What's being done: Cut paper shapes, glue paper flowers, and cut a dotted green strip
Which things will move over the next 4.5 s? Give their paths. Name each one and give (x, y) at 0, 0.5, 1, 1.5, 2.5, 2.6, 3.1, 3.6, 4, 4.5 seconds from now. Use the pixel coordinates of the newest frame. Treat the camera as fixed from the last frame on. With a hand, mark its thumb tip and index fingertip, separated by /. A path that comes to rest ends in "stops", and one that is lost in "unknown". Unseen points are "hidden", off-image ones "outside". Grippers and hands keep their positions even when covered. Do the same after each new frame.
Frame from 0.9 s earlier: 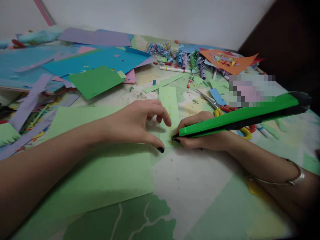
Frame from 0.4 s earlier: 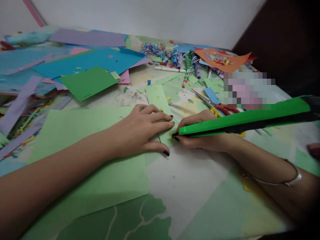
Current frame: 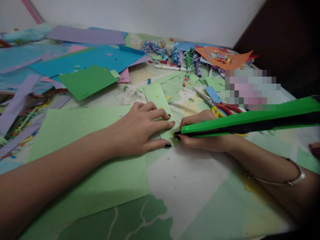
green and black craft knife: (250, 120) (249, 120) (253, 121) (247, 117) (257, 121) (254, 120) (254, 120) (251, 115) (251, 118) (255, 123)
light green paper strip with yellow dots: (162, 109) (161, 111) (158, 114) (159, 132) (159, 135) (159, 136) (159, 138) (160, 139) (158, 136) (172, 145)
left hand: (169, 143)/(174, 129) (169, 144)/(172, 129) (169, 146)/(180, 123) (168, 142)/(174, 129) (170, 148)/(169, 125) (170, 148)/(169, 127) (169, 147)/(174, 129) (169, 147)/(175, 129) (168, 149)/(173, 142) (169, 150)/(175, 144)

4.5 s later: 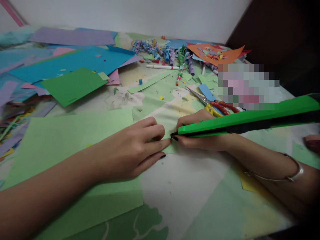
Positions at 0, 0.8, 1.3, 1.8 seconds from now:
green and black craft knife: (248, 121) (248, 121) (238, 114) (246, 115)
light green paper strip with yellow dots: (166, 148) (155, 139) (157, 160) hidden
left hand: (163, 154)/(169, 147) (164, 159)/(170, 144) (170, 166)/(172, 141) (170, 164)/(172, 142)

